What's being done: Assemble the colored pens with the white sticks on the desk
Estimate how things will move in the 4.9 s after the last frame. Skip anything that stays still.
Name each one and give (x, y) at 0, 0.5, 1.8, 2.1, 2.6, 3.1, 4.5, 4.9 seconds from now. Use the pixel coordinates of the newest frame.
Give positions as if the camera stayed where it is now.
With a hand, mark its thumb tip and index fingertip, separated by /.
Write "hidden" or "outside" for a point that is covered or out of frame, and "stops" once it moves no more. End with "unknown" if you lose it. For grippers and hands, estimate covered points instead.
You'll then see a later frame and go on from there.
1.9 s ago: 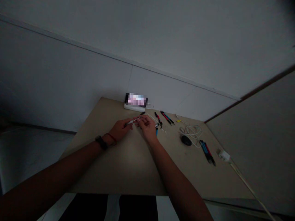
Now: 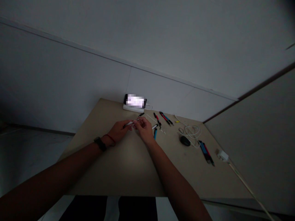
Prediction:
right hand: (134, 121)/(136, 123) (134, 121)/(136, 122) (134, 121)/(136, 122) (134, 121)/(136, 124) (144, 116)/(144, 116) (154, 120)/(153, 121) (143, 125)/(145, 123) (143, 128)/(143, 123)

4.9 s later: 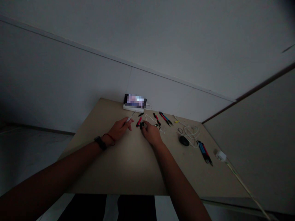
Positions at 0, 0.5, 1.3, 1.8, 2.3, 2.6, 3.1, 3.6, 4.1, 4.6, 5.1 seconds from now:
white pen barrel with black end: (129, 120) (128, 120) (128, 120) (128, 120) (130, 122) (131, 125) stops
black pen grip sleeve: (143, 125) (146, 126) (150, 121) (146, 121) (146, 119) (148, 118) (145, 119) (144, 120) (144, 121) (141, 122) (140, 123)
left hand: (131, 121)/(133, 125) (131, 121)/(133, 125) (131, 121)/(132, 126) (131, 121)/(133, 126) (133, 124)/(133, 128) (134, 127)/(134, 130) stops
right hand: (143, 128)/(143, 122) (143, 127)/(144, 126) (151, 120)/(151, 122) (147, 121)/(145, 118) (148, 120)/(149, 119) (149, 120)/(149, 118) (146, 121)/(146, 118) (146, 120)/(147, 119) (146, 120)/(147, 119) (143, 122)/(144, 121) (141, 124)/(141, 123)

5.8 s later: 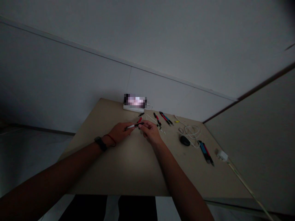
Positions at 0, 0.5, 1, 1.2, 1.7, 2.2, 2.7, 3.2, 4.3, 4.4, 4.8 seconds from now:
left hand: (135, 128)/(132, 133) (135, 128)/(133, 133) (135, 129)/(136, 130) (135, 129)/(138, 128) (136, 131)/(135, 134) (135, 130)/(136, 130) (135, 129)/(135, 130) (135, 129)/(135, 129) (135, 130)/(136, 130) (136, 130)/(136, 130) (135, 128)/(134, 128)
right hand: (139, 126)/(139, 126) (138, 126)/(139, 126) (138, 127)/(137, 126) (137, 127)/(136, 126) (137, 127)/(138, 129) (138, 126)/(139, 125) (138, 125)/(139, 127) (138, 126)/(139, 127) (137, 128)/(138, 128) (137, 128)/(138, 128) (149, 117)/(143, 122)

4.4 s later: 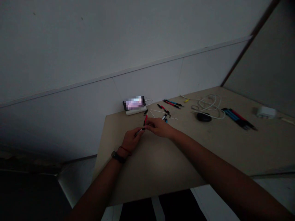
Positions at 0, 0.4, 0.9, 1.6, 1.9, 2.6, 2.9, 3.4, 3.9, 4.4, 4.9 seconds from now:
white pen barrel with black end: (139, 132) (138, 129) (138, 130) (136, 128) (133, 126) (135, 132) (136, 132) (137, 135) (138, 136) (139, 134) (141, 130)
black pen grip sleeve: (144, 129) (143, 125) (142, 126) (139, 123) (135, 120) (140, 123) (141, 122) (143, 126) (144, 126) stops
left hand: (144, 131)/(145, 131) (142, 130)/(143, 130) (142, 129)/(143, 130) (139, 127)/(139, 125) (137, 126)/(137, 124) (126, 123)/(142, 127) (136, 127)/(144, 126) (130, 129)/(146, 130) (132, 130)/(147, 131) (139, 131)/(148, 131) (142, 133)/(150, 131)
right hand: (144, 128)/(146, 128) (149, 113)/(147, 120) (157, 120)/(155, 113) (147, 115)/(145, 116) (146, 118)/(144, 119) (148, 115)/(147, 118) (150, 118)/(149, 115) (148, 116)/(146, 116) (147, 118)/(144, 116) (146, 121)/(143, 117) (146, 118)/(143, 120)

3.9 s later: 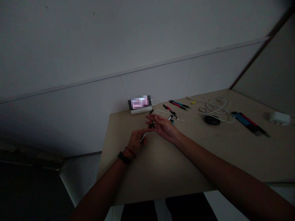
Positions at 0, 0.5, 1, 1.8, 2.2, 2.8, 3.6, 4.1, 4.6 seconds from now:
white pen barrel with black end: (144, 136) (145, 134) (147, 130) stops
left hand: (139, 130)/(153, 132) (145, 131)/(154, 132) (148, 134)/(156, 132) (148, 135)/(155, 136) stops
right hand: (154, 118)/(151, 116) (153, 121)/(149, 117) (153, 118)/(150, 120) (152, 118)/(159, 129) (152, 119)/(156, 125) (153, 118)/(157, 125) (153, 118)/(159, 126) stops

